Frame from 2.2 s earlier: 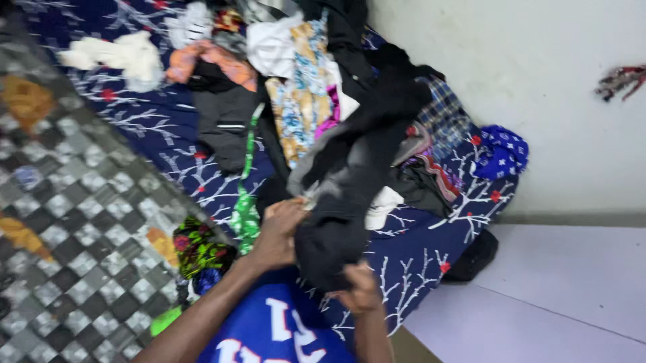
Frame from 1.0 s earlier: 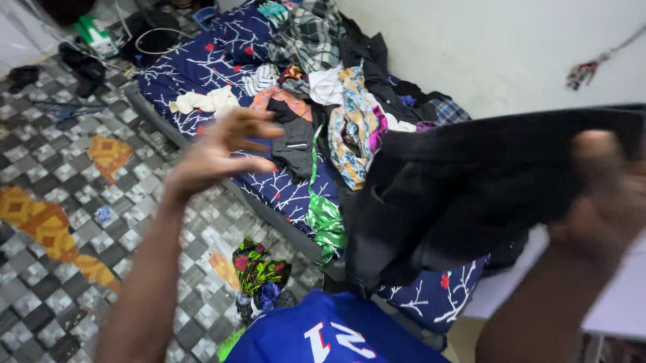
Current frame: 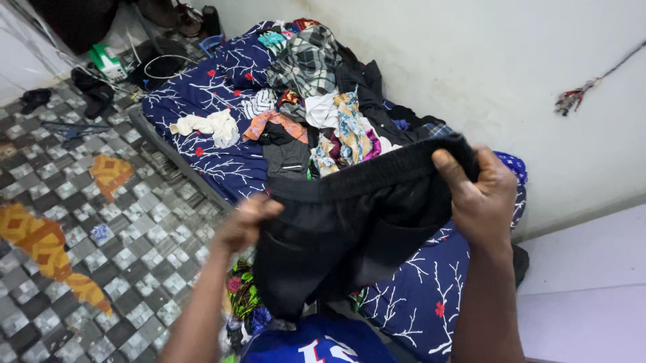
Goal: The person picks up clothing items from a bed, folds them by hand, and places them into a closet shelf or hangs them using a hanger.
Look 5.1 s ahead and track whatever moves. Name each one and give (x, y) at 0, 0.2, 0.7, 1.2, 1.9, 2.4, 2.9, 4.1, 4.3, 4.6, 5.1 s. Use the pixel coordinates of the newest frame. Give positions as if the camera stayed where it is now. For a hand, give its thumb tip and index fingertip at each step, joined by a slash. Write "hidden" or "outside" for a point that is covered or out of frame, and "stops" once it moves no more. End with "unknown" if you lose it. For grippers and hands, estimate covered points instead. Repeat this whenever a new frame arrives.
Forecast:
black trousers: (358, 227) (329, 232) (349, 220) (281, 186) (186, 221) (193, 252) (203, 199) (298, 241) (307, 234) (331, 252) (395, 273)
left hand: (274, 202)/(286, 204) (203, 200)/(218, 190) (343, 172)/(336, 153) (281, 145)/(256, 151) (144, 242)/(123, 213) (145, 245)/(143, 236) (111, 177)/(136, 176) (223, 236)/(260, 236) (252, 225)/(247, 204) (304, 254)/(284, 196) (344, 259)/(352, 240)
right hand: (437, 154)/(444, 159) (442, 196)/(451, 178) (335, 213)/(323, 206) (308, 210)/(314, 174) (241, 200)/(231, 172) (264, 249)/(252, 231) (314, 249)/(302, 234) (362, 239)/(357, 225) (353, 234)/(358, 211) (365, 254)/(378, 219) (441, 293)/(441, 270)

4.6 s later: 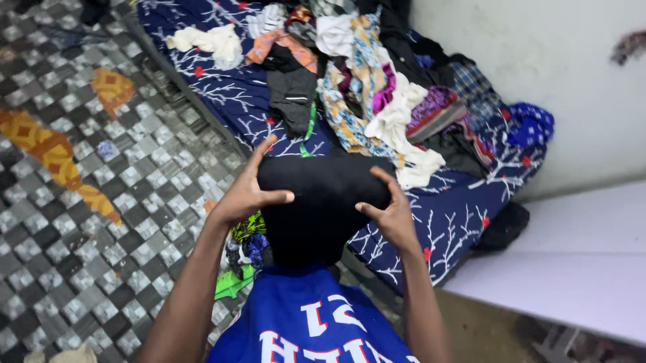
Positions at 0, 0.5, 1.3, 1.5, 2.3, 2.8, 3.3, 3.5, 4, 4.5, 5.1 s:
black trousers: (321, 202) (391, 226) (469, 241) (447, 256) (455, 236) (432, 228) stops
white garment: (399, 123) (399, 123) (399, 123) (399, 123) (399, 123) (399, 123) (399, 123) (395, 141) (388, 111) (357, 123) (304, 206)
left hand: (292, 202)/(275, 137) (336, 207)/(347, 189) (401, 260)/(417, 251) (387, 282)/(392, 275) (398, 262)/(391, 252) (340, 205)/(333, 203) (322, 105)/(324, 112) (322, 77)/(326, 86) (332, 105)/(338, 122) (344, 126)/(348, 128) (316, 160)/(324, 150)
right hand: (358, 207)/(377, 170) (430, 251)/(435, 229) (457, 323)/(460, 310) (440, 340)/(449, 331) (432, 263)/(443, 244) (407, 230)/(407, 225) (367, 169)/(368, 168) (360, 158)/(369, 148) (363, 128)/(360, 130) (359, 157)/(360, 153) (354, 191)/(337, 174)

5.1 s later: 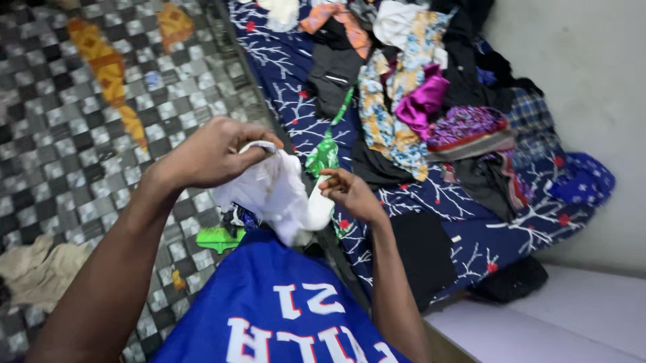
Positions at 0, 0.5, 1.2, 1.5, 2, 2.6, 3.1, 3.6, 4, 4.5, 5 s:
white garment: (275, 194) (277, 156) (313, 138) (369, 211) (409, 237) (345, 209) (316, 192) (338, 174) (300, 166) (300, 161) (373, 188)
left hand: (266, 153)/(282, 145) (244, 119)/(253, 109) (181, 36)/(202, 30) (272, 189)/(282, 189) (334, 215)/(353, 202) (268, 95)/(277, 105) (243, 83)/(248, 108) (330, 154)/(334, 173) (299, 149)/(317, 160) (315, 121)/(332, 113) (302, 179)/(316, 181)
right hand: (326, 197)/(317, 173) (326, 175)/(326, 171) (408, 166)/(419, 165) (496, 189)/(482, 187) (472, 217)/(469, 214) (458, 302)/(472, 303) (446, 276)/(455, 270) (336, 173)/(348, 164) (312, 198)/(343, 178) (329, 173)/(340, 160) (420, 193)/(419, 174)

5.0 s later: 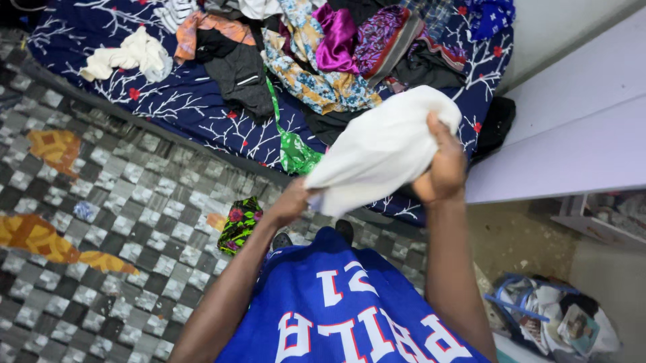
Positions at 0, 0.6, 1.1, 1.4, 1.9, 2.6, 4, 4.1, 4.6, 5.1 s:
white garment: (384, 149) (361, 162) (449, 158) (453, 150) (424, 157) stops
yellow and blue floral cloth: (308, 71) (308, 71) (308, 71) (308, 71) (308, 71) (308, 71) (372, 58) (393, 88) (410, 170) (271, 237)
left hand: (321, 190)/(330, 181) (354, 163)/(363, 147) (391, 165)/(393, 158) (402, 156)/(399, 155) (357, 124)/(352, 128) (283, 66)/(287, 70) (327, 96)/(341, 94) (327, 118)/(343, 112) (315, 184)/(283, 162) (232, 175)/(239, 174)
right hand: (429, 124)/(412, 111) (394, 197)/(371, 171) (472, 166)/(479, 158) (460, 169)/(477, 155) (423, 175)/(429, 163) (353, 67)/(350, 65) (381, 129)/(359, 128) (389, 129)/(369, 127) (381, 146)/(365, 132) (337, 208)/(331, 188)

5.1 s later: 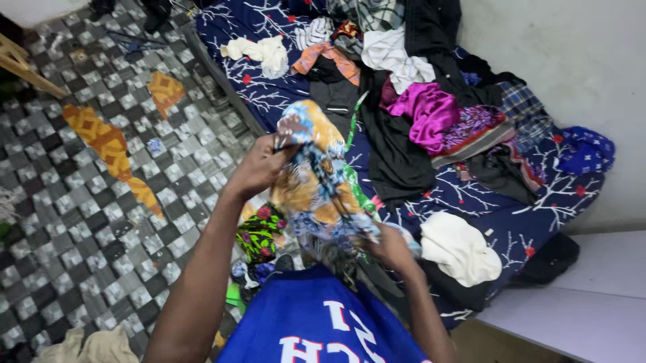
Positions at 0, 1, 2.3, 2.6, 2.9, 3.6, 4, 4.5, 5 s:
yellow and blue floral cloth: (318, 187) (314, 207) (328, 186) (329, 182) (356, 175) (341, 179) (338, 155) (329, 198) (371, 211)
left hand: (296, 147)/(302, 151) (232, 150)/(243, 155) (237, 167)/(232, 149) (229, 181)/(227, 172) (263, 122)/(273, 128) (322, 148)/(342, 165) (291, 73)/(311, 75) (281, 142)/(282, 147) (354, 187)/(368, 198)
right hand: (362, 239)/(366, 219) (426, 202)/(414, 197) (433, 184)/(436, 165) (451, 207)/(458, 200) (471, 159)/(471, 158) (378, 192)/(398, 158) (373, 175)/(368, 159) (356, 176)/(347, 165) (405, 207)/(406, 198)

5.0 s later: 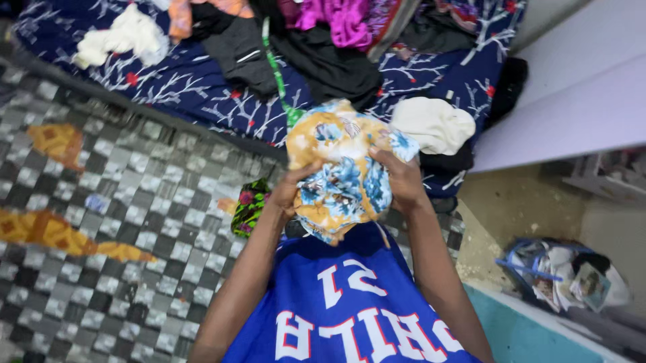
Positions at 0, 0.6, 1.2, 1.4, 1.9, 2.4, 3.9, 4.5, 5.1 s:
yellow and blue floral cloth: (341, 169) (431, 130) (501, 91) (472, 85) (426, 117) hidden (479, 91) stops
black and lime floral cloth: (250, 207) (250, 207) (250, 207) (250, 207) (250, 207) (250, 207) (288, 226) (363, 191) (420, 144)
left hand: (312, 162)/(331, 160) (451, 138)/(457, 124) (457, 92)/(438, 92) (404, 118)/(389, 120) (289, 240)/(286, 236) (186, 326)/(197, 315) (243, 294)/(241, 257) (370, 250)/(359, 208) (424, 73)/(442, 56)
right hand: (374, 155)/(367, 141) (484, 152)/(528, 97) (536, 102)/(548, 83) (490, 107)/(500, 76) (405, 144)/(403, 131) (282, 247)/(279, 238) (329, 311)/(311, 305) (438, 207)/(409, 201) (639, 43)/(624, 24)

